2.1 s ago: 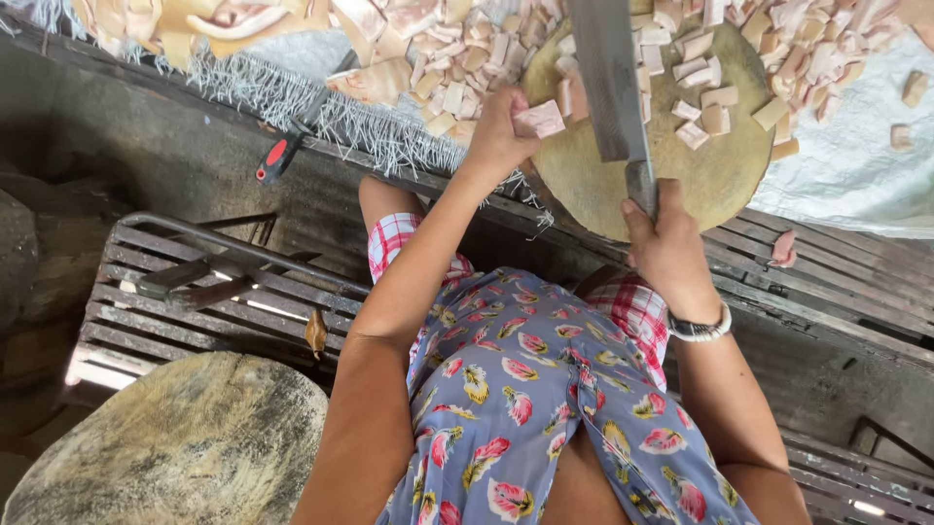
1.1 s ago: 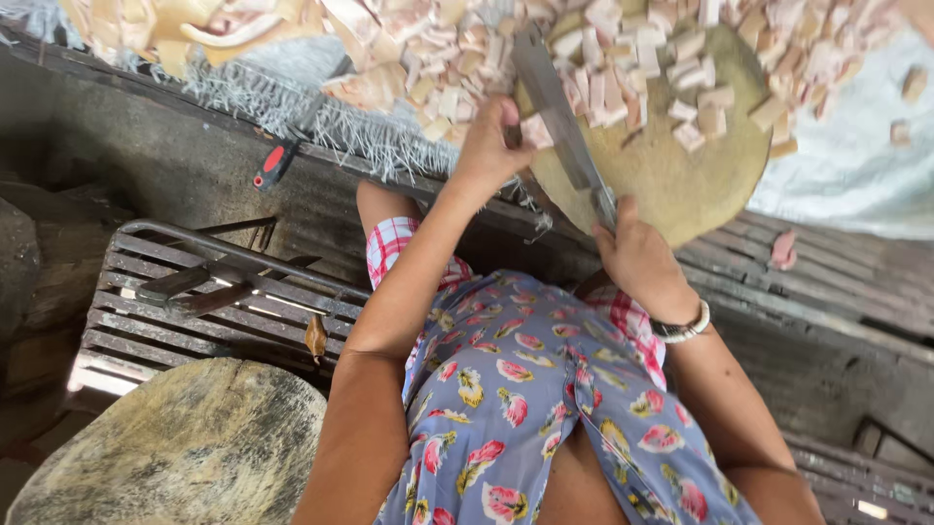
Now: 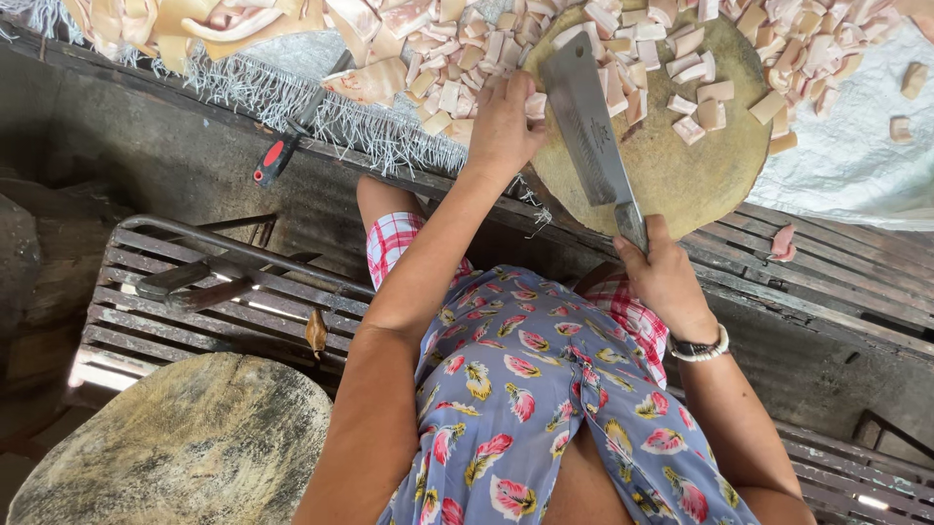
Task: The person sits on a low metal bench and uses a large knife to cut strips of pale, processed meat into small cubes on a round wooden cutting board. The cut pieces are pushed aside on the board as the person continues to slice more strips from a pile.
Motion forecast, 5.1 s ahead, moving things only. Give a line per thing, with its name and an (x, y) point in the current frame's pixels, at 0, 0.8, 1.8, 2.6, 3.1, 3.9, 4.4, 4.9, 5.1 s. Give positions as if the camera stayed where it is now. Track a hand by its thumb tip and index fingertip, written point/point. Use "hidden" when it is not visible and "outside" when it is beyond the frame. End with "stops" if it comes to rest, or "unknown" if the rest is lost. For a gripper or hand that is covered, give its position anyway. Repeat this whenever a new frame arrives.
large steel cleaver: (593, 143) (560, 128) (565, 121) (585, 103) (642, 86) (583, 123) (581, 128) (571, 124) (592, 119)
short pink meat strip: (534, 106) (541, 125) hidden hidden hidden hidden hidden hidden hidden
pale tapered meat strip: (366, 82) (366, 82) (352, 86) (543, 113) (540, 126) (542, 131) stops
left hand: (539, 129)/(528, 89) (518, 128)/(509, 101) (405, 92)/(399, 68) (527, 148)/(518, 112) (517, 159)/(516, 139) (519, 157)/(522, 138) (526, 154)/(529, 140) stops
right hand: (619, 243)/(638, 224) (586, 227)/(613, 212) (609, 214)/(622, 193) (608, 200)/(624, 198) (633, 204)/(652, 194) (616, 221)/(628, 221) (611, 215)/(629, 216) (601, 222)/(627, 209) (621, 216)/(637, 214)

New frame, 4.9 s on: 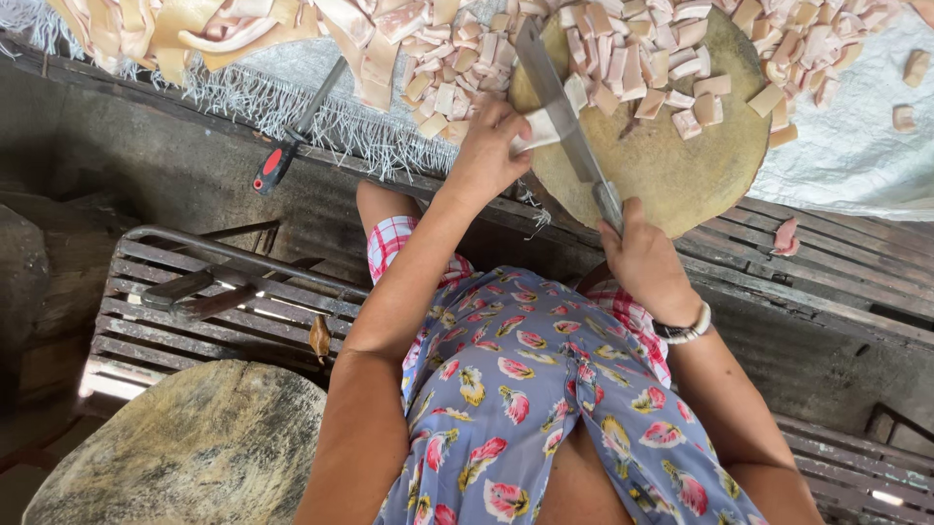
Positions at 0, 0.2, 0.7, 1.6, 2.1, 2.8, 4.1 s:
large steel cleaver: (566, 122) (587, 116) (570, 122) (581, 113) (632, 85) outside outside
pale tapered meat strip: (540, 128) (541, 133) (541, 132) (542, 127) (559, 109) stops
left hand: (525, 156)/(522, 136) (526, 153)/(525, 137) (532, 154)/(527, 140) (532, 146)/(530, 134) (550, 126)/(551, 106) (416, 6)/outside outside
right hand: (599, 220)/(626, 206) (620, 214)/(635, 211) (604, 215)/(624, 205) (616, 208)/(630, 206) (639, 200)/(650, 199) (522, 47)/(541, 44) outside

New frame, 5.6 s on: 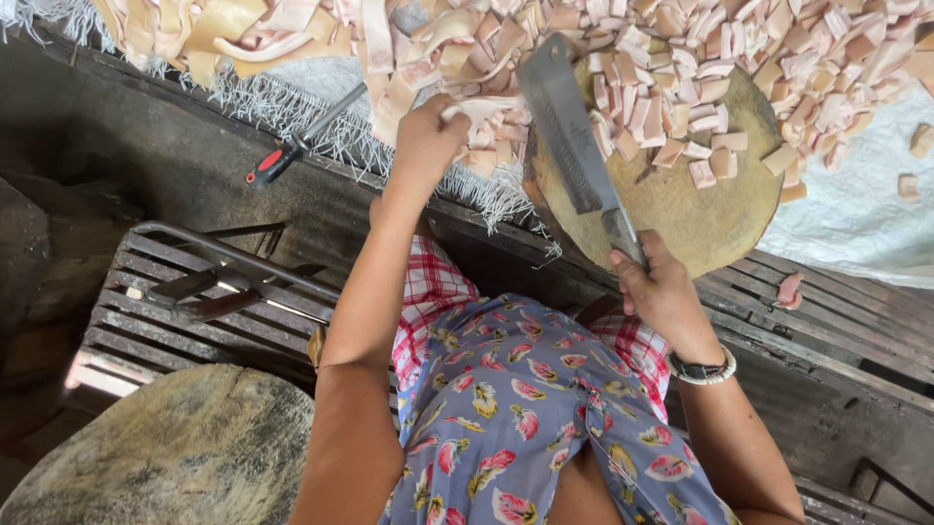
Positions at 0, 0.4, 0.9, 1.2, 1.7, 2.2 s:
large steel cleaver: (575, 149) (622, 162) (682, 152) (607, 169) (598, 177) (601, 174)
long pale meat strip: (485, 108) (534, 157) (538, 177) (532, 173) (533, 175) (545, 172)
left hand: (464, 118)/(463, 104) (496, 164)/(507, 157) (498, 184)/(504, 187) (493, 184)/(501, 187) (502, 179)/(509, 184) (505, 179)/(513, 185)
right hand: (613, 257)/(620, 251) (637, 264)/(644, 263) (657, 272)/(678, 265) (639, 276)/(652, 271) (629, 272)/(634, 267) (620, 280)/(645, 269)

